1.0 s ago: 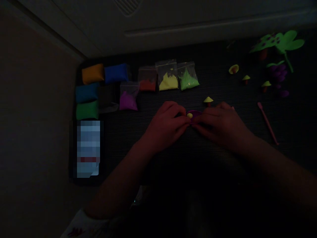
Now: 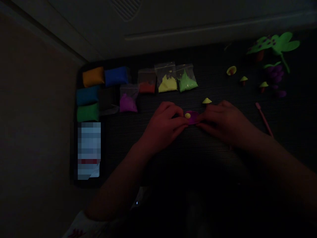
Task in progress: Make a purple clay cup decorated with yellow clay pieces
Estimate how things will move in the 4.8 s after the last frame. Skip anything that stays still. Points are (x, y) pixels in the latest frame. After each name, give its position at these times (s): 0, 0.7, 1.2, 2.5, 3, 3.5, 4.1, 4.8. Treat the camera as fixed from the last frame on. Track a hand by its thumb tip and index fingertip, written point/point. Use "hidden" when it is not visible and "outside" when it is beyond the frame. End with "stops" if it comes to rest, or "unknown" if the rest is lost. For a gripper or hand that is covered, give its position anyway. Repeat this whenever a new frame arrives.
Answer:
purple clay cup with a yellow clay piece: (192, 118) (192, 116) (190, 118) (190, 123) (193, 122) (198, 130) stops
left hand: (187, 126)/(188, 123) (182, 111)/(184, 107) (182, 108)/(186, 112) (182, 108)/(193, 113) (188, 119)/(194, 112) (197, 129)/(200, 123) (201, 126)/(201, 126) (200, 124)/(200, 126)
right hand: (200, 124)/(197, 121) (203, 128)/(200, 121) (197, 132)/(193, 125) (200, 123)/(199, 121) (215, 115)/(211, 112) (212, 124)/(205, 120) (209, 125)/(204, 124) (210, 125)/(204, 124)

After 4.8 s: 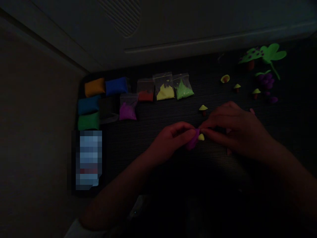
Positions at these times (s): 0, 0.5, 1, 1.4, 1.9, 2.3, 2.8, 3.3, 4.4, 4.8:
purple clay cup with a yellow clay piece: (194, 139) (194, 139) (194, 140) (193, 140) (192, 141) (196, 132) (194, 135) (193, 136) (188, 123) (189, 126)
left hand: (196, 132)/(197, 133) (198, 132)/(197, 134) (197, 131)/(197, 136) (196, 131)/(196, 137) (194, 129)/(194, 140) (190, 127)/(200, 124) (188, 124)/(198, 129) (187, 122)/(196, 131) (177, 115)/(186, 119) (179, 116)/(191, 121)
right hand: (206, 132)/(201, 131) (205, 134)/(199, 131) (204, 133)/(199, 130) (204, 134)/(199, 131) (203, 136)/(199, 131) (205, 126)/(202, 123) (204, 128)/(202, 126) (203, 130)/(200, 127) (208, 127)/(204, 121) (202, 139)/(197, 132)

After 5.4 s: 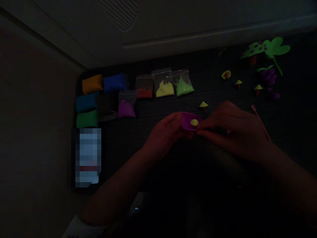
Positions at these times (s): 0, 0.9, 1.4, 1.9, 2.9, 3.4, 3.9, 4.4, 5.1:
left hand: (183, 115)/(192, 116) (194, 133)/(192, 110) (189, 136)/(186, 112) (182, 125)/(185, 116) (184, 129)/(187, 117) (186, 131)/(187, 117) (186, 131)/(187, 118) (185, 133)/(187, 113) (185, 130)/(185, 120)
right hand: (201, 134)/(197, 128) (208, 113)/(199, 107) (204, 117)/(198, 115) (203, 123)/(195, 121) (193, 131)/(192, 122) (194, 132)/(192, 122) (191, 131)/(192, 120) (192, 132)/(192, 119) (193, 132)/(188, 118)

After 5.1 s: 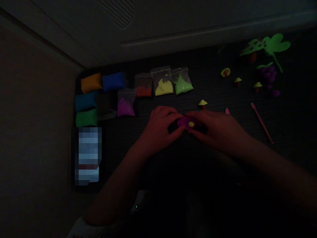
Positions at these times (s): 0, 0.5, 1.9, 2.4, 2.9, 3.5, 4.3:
purple clay cup with a yellow clay piece: (187, 123) (187, 124) (188, 131) (189, 130) (188, 129) (188, 130) (181, 119)
left hand: (184, 128)/(184, 118) (182, 122)/(182, 120) (188, 125)/(188, 123) (189, 125)/(187, 123) (188, 125)/(186, 123) (185, 127)/(183, 124) (174, 119)/(172, 114)
right hand: (192, 130)/(187, 117) (193, 130)/(188, 117) (195, 126)/(191, 125) (194, 125)/(191, 125) (194, 126)/(192, 126) (194, 125)/(193, 125) (198, 120)/(193, 116)

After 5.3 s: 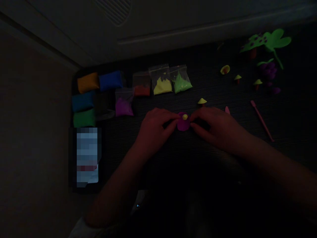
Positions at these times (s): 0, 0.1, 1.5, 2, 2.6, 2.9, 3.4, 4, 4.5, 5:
left hand: (179, 122)/(181, 118) (180, 122)/(181, 118) (181, 129)/(183, 126) (181, 129)/(184, 127) (182, 131)/(186, 127) (183, 132)/(188, 126) (182, 132)/(188, 128) (183, 132)/(188, 127) (175, 117)/(177, 115) (175, 116)/(177, 114)
right hand: (194, 125)/(190, 122) (193, 127)/(188, 123) (194, 128)/(188, 124) (193, 129)/(188, 126) (194, 128)/(189, 121) (194, 126)/(190, 115) (194, 127)/(189, 116) (195, 126)/(190, 114) (207, 100)/(203, 95) (208, 105)/(206, 100)

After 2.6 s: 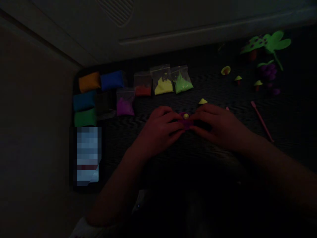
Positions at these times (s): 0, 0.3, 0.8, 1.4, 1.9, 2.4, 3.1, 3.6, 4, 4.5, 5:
small yellow-capped clay mushroom: (203, 102) (203, 102) (203, 102) (203, 102) (203, 102) (205, 103) (189, 121) (189, 122) (189, 121) (188, 123) (186, 121)
left hand: (183, 131)/(186, 127) (183, 132)/(188, 126) (183, 132)/(188, 129) (184, 132)/(189, 128) (176, 117)/(178, 115) (176, 116)/(178, 114) (175, 116)/(177, 114) (175, 117)/(178, 117) (175, 116)/(177, 113) (181, 119)/(179, 116) (176, 118)/(180, 116)
right hand: (194, 128)/(190, 121) (195, 126)/(191, 115) (194, 127)/(190, 116) (196, 126)/(191, 114) (208, 100)/(203, 96) (208, 105)/(206, 100) (193, 126)/(191, 120) (193, 127)/(190, 121) (193, 126)/(190, 120) (192, 127)/(189, 122) (190, 126)/(188, 121)

